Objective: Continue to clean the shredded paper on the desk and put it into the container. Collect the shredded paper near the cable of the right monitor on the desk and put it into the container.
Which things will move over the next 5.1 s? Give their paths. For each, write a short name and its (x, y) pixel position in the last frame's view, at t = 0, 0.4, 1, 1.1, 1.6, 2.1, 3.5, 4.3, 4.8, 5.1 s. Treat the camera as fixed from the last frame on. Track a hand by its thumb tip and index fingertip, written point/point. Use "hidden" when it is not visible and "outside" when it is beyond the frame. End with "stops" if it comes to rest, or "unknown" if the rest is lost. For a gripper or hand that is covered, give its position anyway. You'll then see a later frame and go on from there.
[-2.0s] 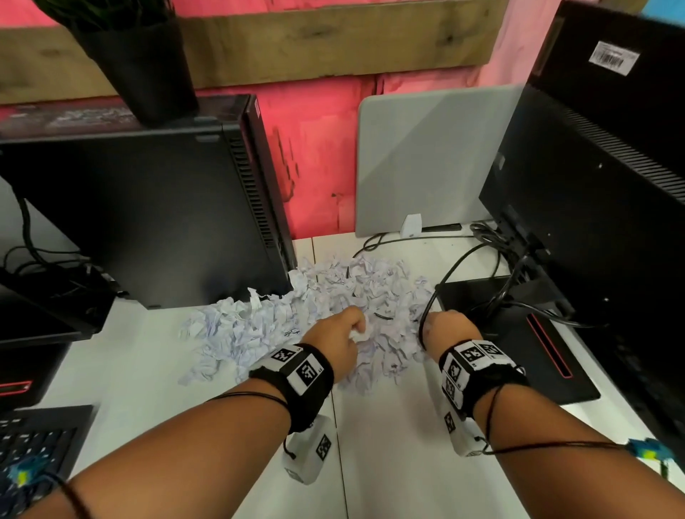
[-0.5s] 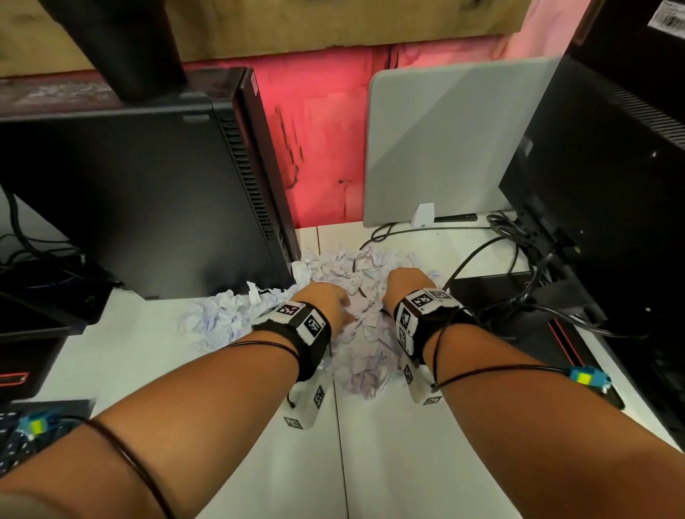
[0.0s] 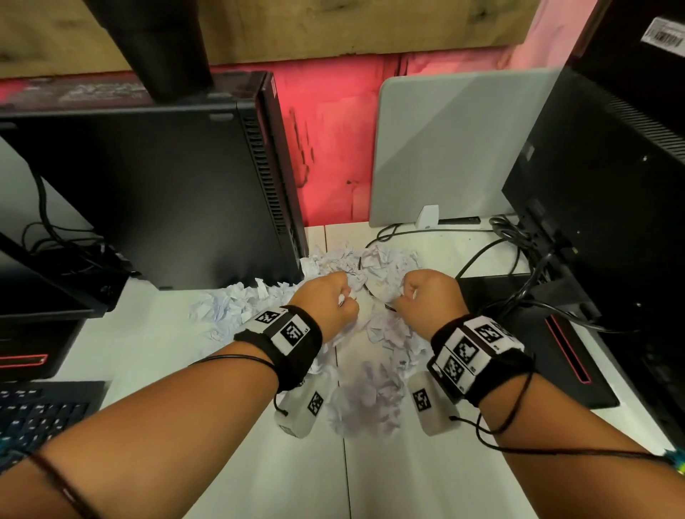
bunch of shredded white paper: (369, 364) (362, 395) (322, 420) (321, 424) (353, 431) (309, 444) outside outside hidden hidden
left hand: (351, 294)/(345, 295) (359, 350)/(354, 341) (300, 403)/(321, 407) (296, 410)/(326, 414) (303, 434)/(335, 420) (306, 454)/(317, 435) outside outside outside (125, 457)/(140, 427)
right hand: (405, 297)/(411, 300) (374, 369)/(386, 361) (338, 470)/(334, 430) (347, 456)/(340, 434) (397, 428)/(364, 407) (386, 446)/(383, 440) outside outside outside (221, 421)/(220, 413)

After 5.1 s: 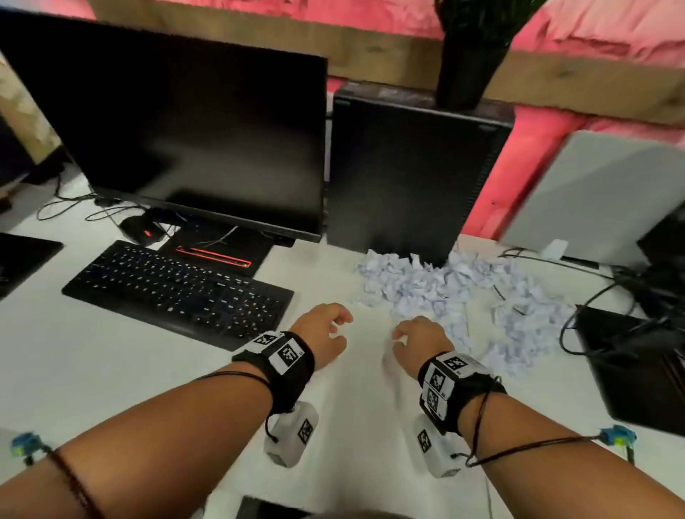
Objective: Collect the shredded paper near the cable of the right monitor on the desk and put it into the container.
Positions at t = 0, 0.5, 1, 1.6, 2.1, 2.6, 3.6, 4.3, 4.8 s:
bunch of shredded white paper: (516, 345) (516, 345) (503, 345) (499, 358) (496, 338) (515, 331) (514, 351) (502, 366) (483, 356)
left hand: (340, 335)/(350, 320) (449, 351)/(457, 340) (513, 383)/(506, 338) (499, 378)/(485, 370) (499, 338)/(505, 325) (496, 312)/(525, 294) (526, 360)/(530, 340) (504, 373)/(493, 365) (488, 364)/(476, 360)
right hand: (397, 338)/(389, 336) (515, 388)/(491, 358) (531, 358)/(522, 351) (509, 355)/(513, 346) (505, 357)/(508, 354) (514, 361)/(508, 347) (536, 345)/(532, 339) (521, 354)/(526, 345) (500, 355)/(493, 344)

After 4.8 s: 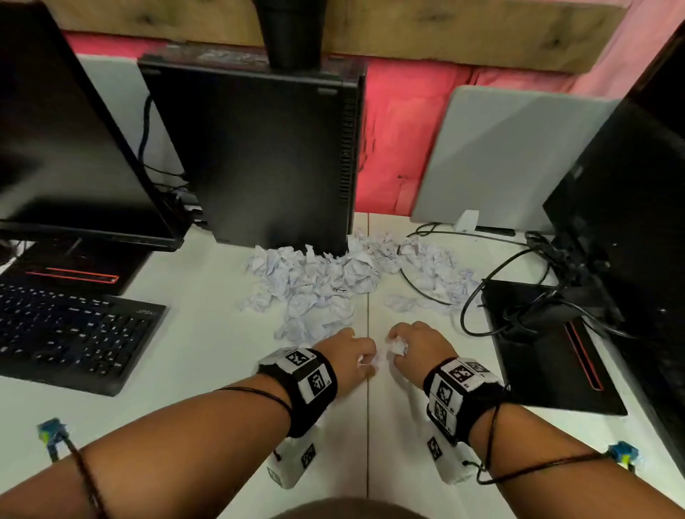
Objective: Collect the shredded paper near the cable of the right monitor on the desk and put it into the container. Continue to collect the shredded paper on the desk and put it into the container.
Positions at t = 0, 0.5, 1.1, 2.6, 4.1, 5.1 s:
bunch of shredded white paper: (385, 351) (135, 365) outside outside hidden hidden
left hand: (376, 365)/(367, 361) (139, 384)/(123, 385) outside outside (334, 326)/(330, 291) (398, 295)/(419, 266)
right hand: (395, 351)/(392, 338) (156, 361)/(163, 358) outside outside (395, 339)/(393, 308) (432, 292)/(436, 256)

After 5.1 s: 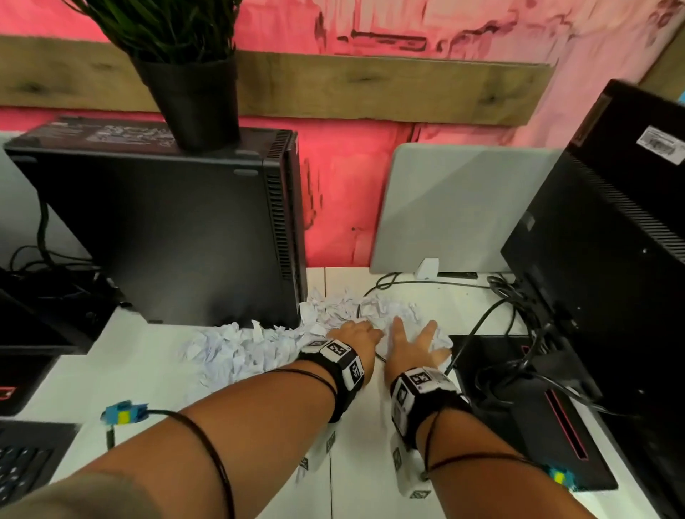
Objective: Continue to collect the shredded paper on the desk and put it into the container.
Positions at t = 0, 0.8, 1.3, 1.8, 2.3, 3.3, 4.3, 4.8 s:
bunch of shredded white paper: (391, 321) (364, 355) (372, 387) (379, 389) (369, 392) (393, 309) (390, 297) (394, 306)
left hand: (360, 370)/(380, 331) (337, 356)/(362, 329) (346, 386)/(364, 367) (379, 393)/(359, 377) (355, 399)/(349, 387) (371, 313)/(377, 304) (379, 292)/(383, 290) (379, 313)/(383, 299)
right hand: (396, 361)/(397, 317) (384, 384)/(369, 365) (389, 404)/(381, 380) (387, 385)/(395, 378) (399, 383)/(387, 379) (424, 326)/(432, 306) (415, 284)/(424, 286) (410, 324)/(414, 311)

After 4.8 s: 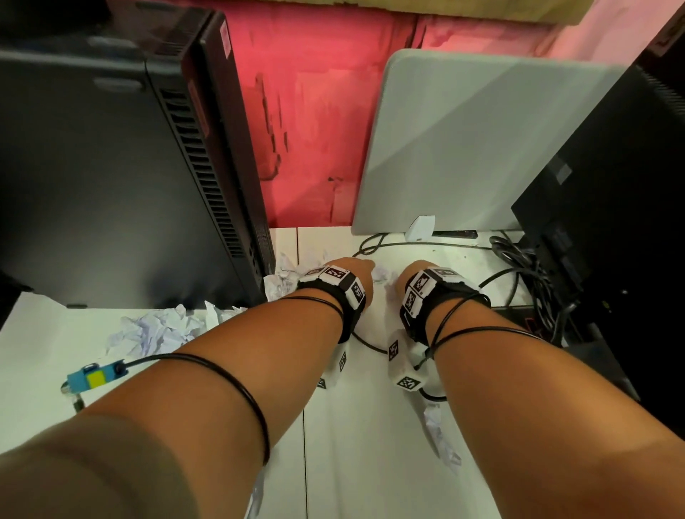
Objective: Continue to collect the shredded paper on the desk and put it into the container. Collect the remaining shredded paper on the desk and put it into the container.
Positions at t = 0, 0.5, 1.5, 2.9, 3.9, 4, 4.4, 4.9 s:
bunch of shredded white paper: (381, 278) (374, 291) (332, 348) (181, 433) outside outside outside outside
left hand: (363, 286)/(368, 267) (362, 301)/(353, 302) (315, 372)/(310, 366) (164, 450)/(152, 462) outside outside outside outside
right hand: (401, 300)/(405, 282) (391, 267)/(400, 270) (368, 287)/(381, 280) (250, 371)/(244, 355) outside outside outside outside

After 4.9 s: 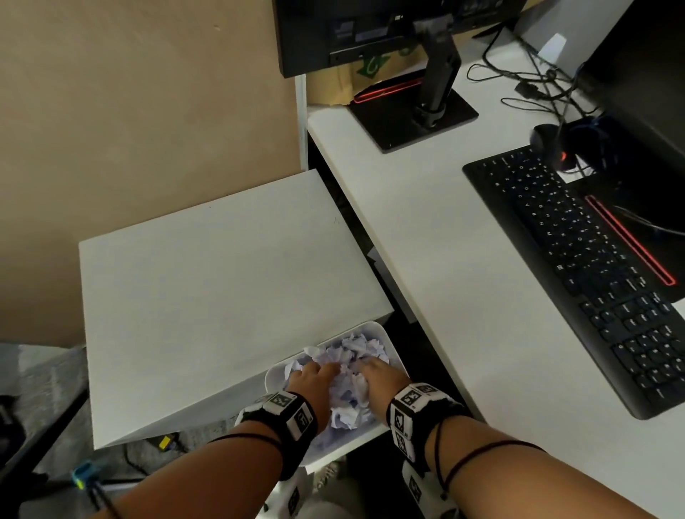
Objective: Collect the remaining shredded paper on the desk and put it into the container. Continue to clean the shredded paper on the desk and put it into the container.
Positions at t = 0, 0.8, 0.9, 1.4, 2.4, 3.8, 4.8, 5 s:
bunch of shredded white paper: (347, 383) (347, 389) (350, 389) (421, 422) hidden hidden hidden hidden
left hand: (322, 407)/(336, 364) (334, 426)/(341, 362) (334, 419)/(343, 360) (437, 344)/(459, 319) outside outside outside outside
right hand: (360, 387)/(353, 357) (365, 393)/(360, 357) (366, 387)/(360, 350) (491, 395)/(467, 376) outside outside outside outside

